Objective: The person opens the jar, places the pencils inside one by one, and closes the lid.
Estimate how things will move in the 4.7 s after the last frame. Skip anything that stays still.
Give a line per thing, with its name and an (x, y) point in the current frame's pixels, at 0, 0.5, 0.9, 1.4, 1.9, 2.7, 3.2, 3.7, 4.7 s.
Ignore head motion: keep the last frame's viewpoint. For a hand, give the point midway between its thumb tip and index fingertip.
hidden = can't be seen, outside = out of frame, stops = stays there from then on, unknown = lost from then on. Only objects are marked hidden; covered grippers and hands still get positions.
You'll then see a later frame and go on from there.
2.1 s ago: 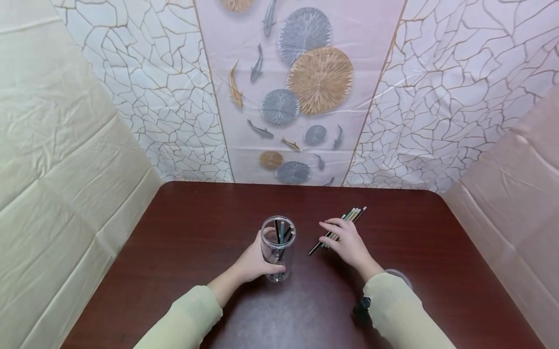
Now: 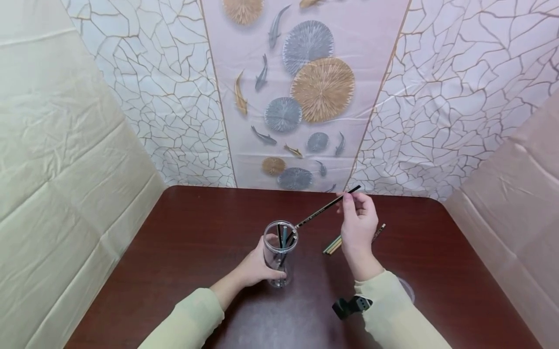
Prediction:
black pencil: (328, 207) (322, 211) (308, 222) (294, 238) hidden hidden hidden hidden hidden
black pencil: (376, 235) (376, 235) (376, 235) (376, 235) (376, 235) (376, 235) (376, 235) (376, 235) (396, 252)
right hand: (352, 194) (363, 185) (337, 198) (314, 216) (320, 223) (333, 230) (347, 245) (358, 255) (357, 260)

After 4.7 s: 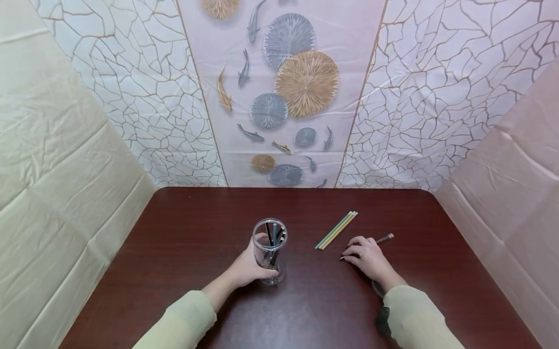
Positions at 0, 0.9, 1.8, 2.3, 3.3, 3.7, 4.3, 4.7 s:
black pencil: (367, 247) (327, 227) (293, 217) (258, 247) hidden hidden hidden hidden
right hand: (348, 255) (348, 198) (348, 179) (315, 203) (309, 226) (324, 234) (334, 248) (332, 250)

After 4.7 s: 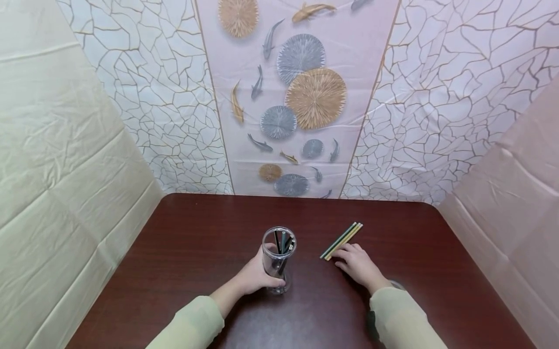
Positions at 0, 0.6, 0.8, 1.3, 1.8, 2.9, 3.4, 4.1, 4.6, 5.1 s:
yellow pencil: (345, 241) (349, 254) (355, 265) (355, 275) (321, 259) (332, 228) (302, 231) (285, 249) hidden hidden
right hand: (337, 258) (330, 264) (329, 265) (328, 266) (324, 257) (366, 196) (336, 209) (311, 234) (328, 245) (330, 254)

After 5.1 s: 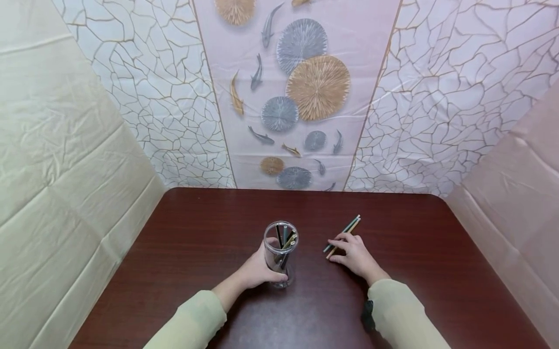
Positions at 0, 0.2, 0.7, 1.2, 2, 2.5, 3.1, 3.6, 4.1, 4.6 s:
yellow pencil: (344, 238) (343, 238) (345, 244) (348, 252) (331, 228) (339, 211) (318, 217) (299, 232) (289, 242) hidden
right hand: (334, 248) (333, 251) (335, 256) (331, 258) (331, 222) (365, 188) (352, 195) (324, 216) (314, 231) (335, 223)

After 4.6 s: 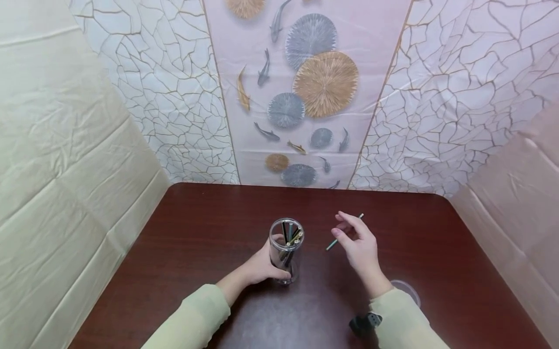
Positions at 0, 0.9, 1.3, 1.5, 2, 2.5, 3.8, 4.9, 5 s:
green pencil: (344, 233) (344, 233) (347, 234) (353, 241) (350, 236) (341, 222) (308, 222) (293, 236) (293, 236)
right hand: (340, 221) (337, 241) (335, 247) (335, 250) (338, 230) (353, 204) (335, 203) (318, 221) (319, 222)

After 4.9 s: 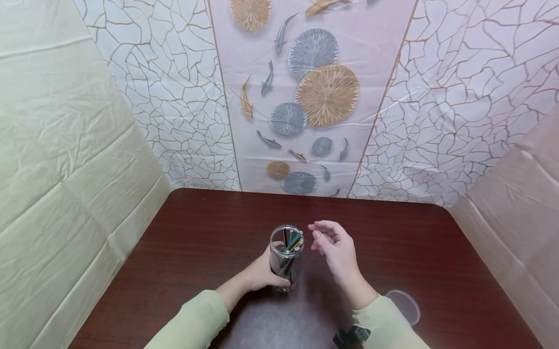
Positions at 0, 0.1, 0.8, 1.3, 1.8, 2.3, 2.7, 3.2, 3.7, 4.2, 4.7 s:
round translucent jar lid: (402, 307) (402, 307) (402, 307) (402, 307) (402, 307) (402, 307) (402, 307) (402, 307) (402, 307) (400, 305) (363, 256)
right hand: (319, 228) (320, 229) (304, 229) (298, 230) (300, 236) (303, 230) (309, 229) (351, 244) (388, 289) (392, 295) (358, 251)

